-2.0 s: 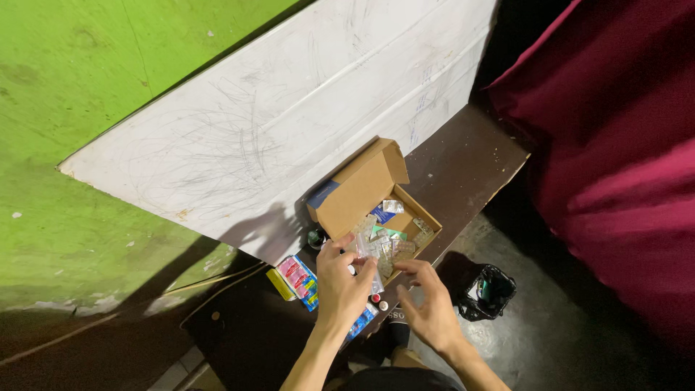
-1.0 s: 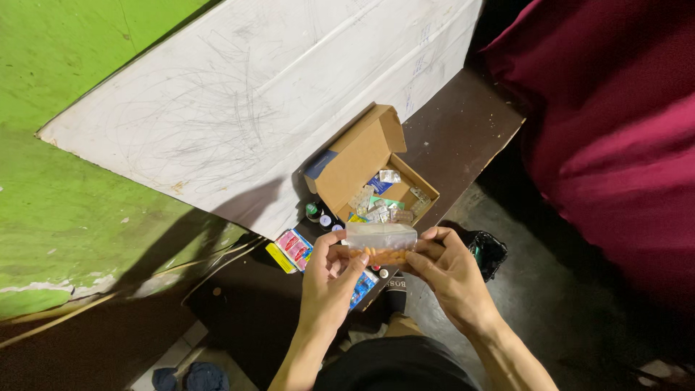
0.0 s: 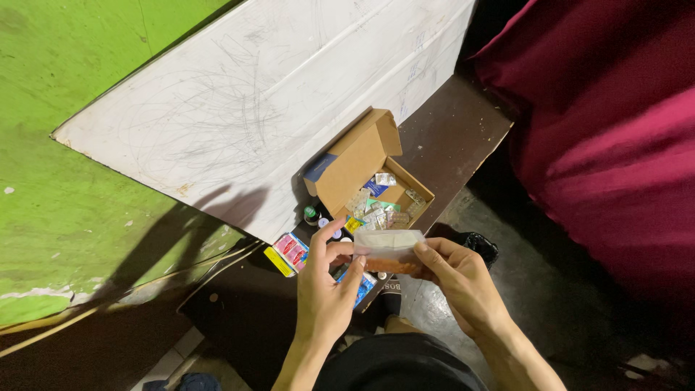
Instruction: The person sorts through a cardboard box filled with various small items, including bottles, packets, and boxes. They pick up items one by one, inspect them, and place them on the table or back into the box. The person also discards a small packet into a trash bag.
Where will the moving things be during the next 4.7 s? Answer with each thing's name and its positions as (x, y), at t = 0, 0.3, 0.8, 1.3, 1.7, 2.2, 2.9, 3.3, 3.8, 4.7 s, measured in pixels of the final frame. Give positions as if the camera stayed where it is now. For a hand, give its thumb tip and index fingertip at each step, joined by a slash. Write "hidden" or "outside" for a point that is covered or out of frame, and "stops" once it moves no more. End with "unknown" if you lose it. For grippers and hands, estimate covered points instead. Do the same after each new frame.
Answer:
clear zip bag of orange pills: (389, 250) (388, 237) (387, 245) (378, 251) (380, 253) (387, 264) (384, 263) (382, 266) (385, 259) (326, 282)
left hand: (362, 259)/(343, 220) (361, 263)/(344, 227) (366, 265)/(342, 228) (357, 258)/(326, 219) (357, 259)/(331, 223) (363, 263)/(343, 224) (370, 278)/(343, 226) (365, 273)/(343, 233) (357, 269)/(341, 233) (309, 276)/(301, 262)
right hand: (424, 246)/(408, 250) (417, 248)/(409, 249) (413, 249)/(410, 246) (406, 255)/(400, 237) (408, 255)/(402, 241) (402, 276)/(400, 247) (405, 261)/(396, 253) (394, 279)/(394, 251) (400, 264)/(400, 242) (339, 307)/(338, 286)

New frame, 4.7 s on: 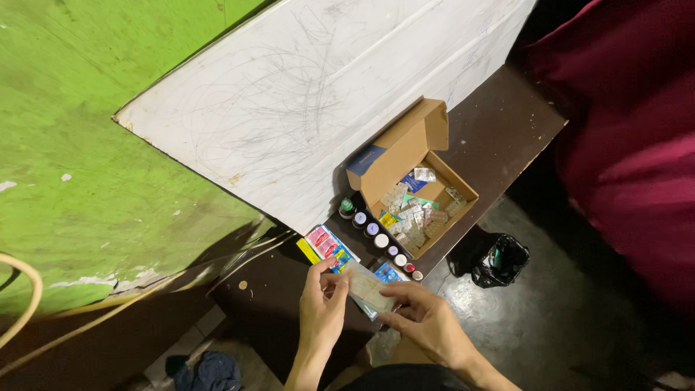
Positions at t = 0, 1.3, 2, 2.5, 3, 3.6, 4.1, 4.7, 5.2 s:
clear zip bag of orange pills: (368, 288) (348, 234) (350, 231) (350, 231) (350, 231) (350, 231) (347, 230) (350, 241) (350, 241)
red and silver pill strip: (323, 241) (323, 241) (337, 248) (333, 241) (326, 239) (331, 241) (330, 250) stops
left hand: (346, 278)/(336, 262) (340, 278)/(336, 254) (337, 286)/(329, 264) (335, 290)/(327, 267) (335, 292)/(326, 268) (334, 290)/(327, 268) (335, 291)/(327, 267) (341, 286)/(334, 263) (396, 279)/(389, 252)
right hand: (381, 316)/(379, 292) (359, 258)/(359, 239) (362, 268)/(357, 255) (350, 259)/(355, 256) (341, 255)/(342, 248) (335, 251)/(348, 234) (360, 255)/(355, 237) (356, 262)/(357, 245) (420, 250)/(423, 238)

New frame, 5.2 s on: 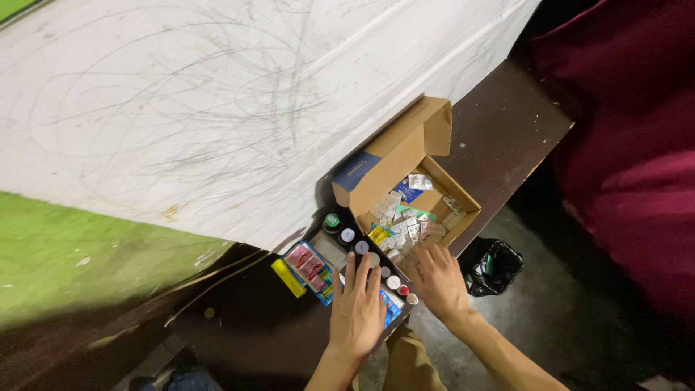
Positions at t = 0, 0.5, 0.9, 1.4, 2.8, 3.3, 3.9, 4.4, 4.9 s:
green medicine sleeve: (416, 214) (416, 214) (416, 214) (426, 211) (545, 237) (552, 231) (566, 242) (579, 245) (569, 230)
left hand: (382, 299)/(375, 268) (413, 270)/(407, 242) (418, 266)/(409, 239) (420, 262)/(410, 237) (496, 253)/(499, 246) (482, 243)/(469, 231) (503, 253)/(475, 225) (511, 254)/(495, 233) (501, 241)/(491, 231)
right hand: (411, 265)/(414, 251) (428, 226)/(428, 215) (424, 230)/(427, 220) (438, 217)/(437, 213) (516, 272)/(512, 245) (555, 246)/(537, 253) (562, 250)/(541, 254) (575, 246)/(533, 233) (573, 229)/(552, 232)

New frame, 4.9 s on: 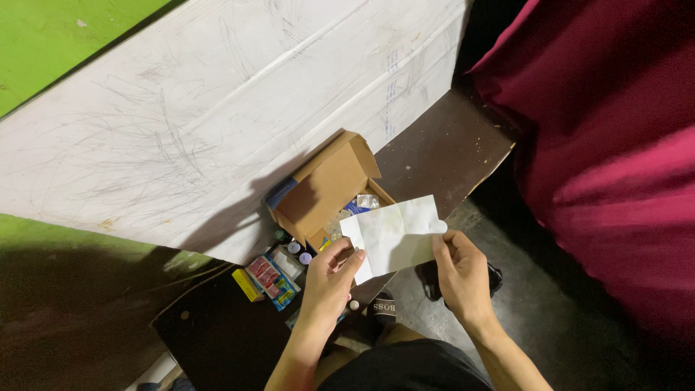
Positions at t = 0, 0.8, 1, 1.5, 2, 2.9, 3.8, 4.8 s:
green medicine sleeve: (393, 237) (383, 242) (373, 245) (380, 250) (355, 287) (325, 347) (514, 348) (466, 288)
left hand: (365, 249)/(368, 241) (364, 255)/(361, 251) (366, 254)/(363, 252) (356, 259)/(362, 253) (342, 284)/(350, 268) (316, 327)/(319, 317) (488, 334)/(476, 302) (465, 308)/(466, 281)
right hand: (438, 238)/(431, 242) (412, 251)/(414, 243) (390, 273)/(393, 250) (392, 268)/(399, 255) (367, 313)/(364, 299) (319, 389)/(319, 362) (521, 381)/(528, 362) (469, 307)/(469, 297)

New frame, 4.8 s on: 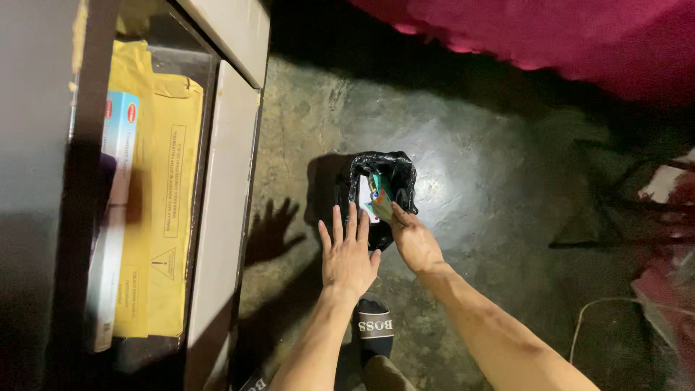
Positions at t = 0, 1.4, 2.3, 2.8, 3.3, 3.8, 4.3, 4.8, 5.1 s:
green medicine sleeve: (382, 206) (367, 219) stops
blue Oskadon packet: outside outside outside outside outside outside (19, 315) outside hidden
left hand: (378, 252)/(362, 211) outside outside outside outside outside outside outside unknown
right hand: (399, 231)/(394, 215) outside outside outside outside (98, 344)/(95, 317) (100, 332)/(88, 307) outside unknown

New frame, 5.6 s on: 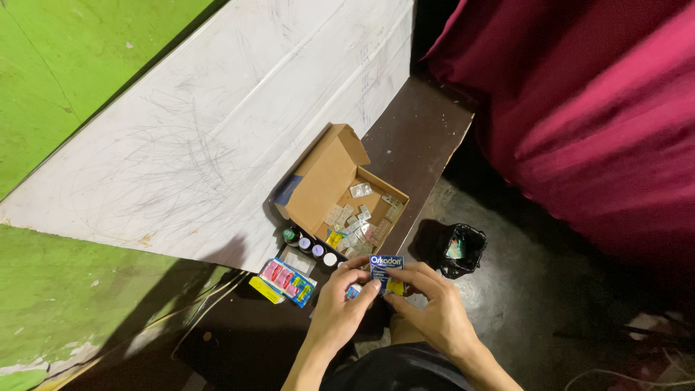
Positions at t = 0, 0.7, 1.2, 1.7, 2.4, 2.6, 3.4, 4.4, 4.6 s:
blue Oskadon packet: (387, 274) (368, 281) (373, 271) (363, 269) (357, 279) (359, 282) (374, 280) (357, 241) (345, 251)
left hand: (377, 284)/(376, 286) (358, 296)/(362, 291) (365, 294)/(359, 282) (363, 301)/(358, 289) (354, 308)/(328, 253) (358, 322)/(335, 256) (371, 334)/(349, 252) (347, 259)/(338, 219) (343, 269)/(321, 230)
right hand: (389, 300)/(389, 272) (369, 305)/(368, 276) (395, 256)/(388, 261) (398, 240)/(388, 246) (388, 244)/(381, 248) (387, 250)/(381, 251) (390, 241)/(389, 238) (373, 249)/(373, 236) (367, 258)/(365, 248)

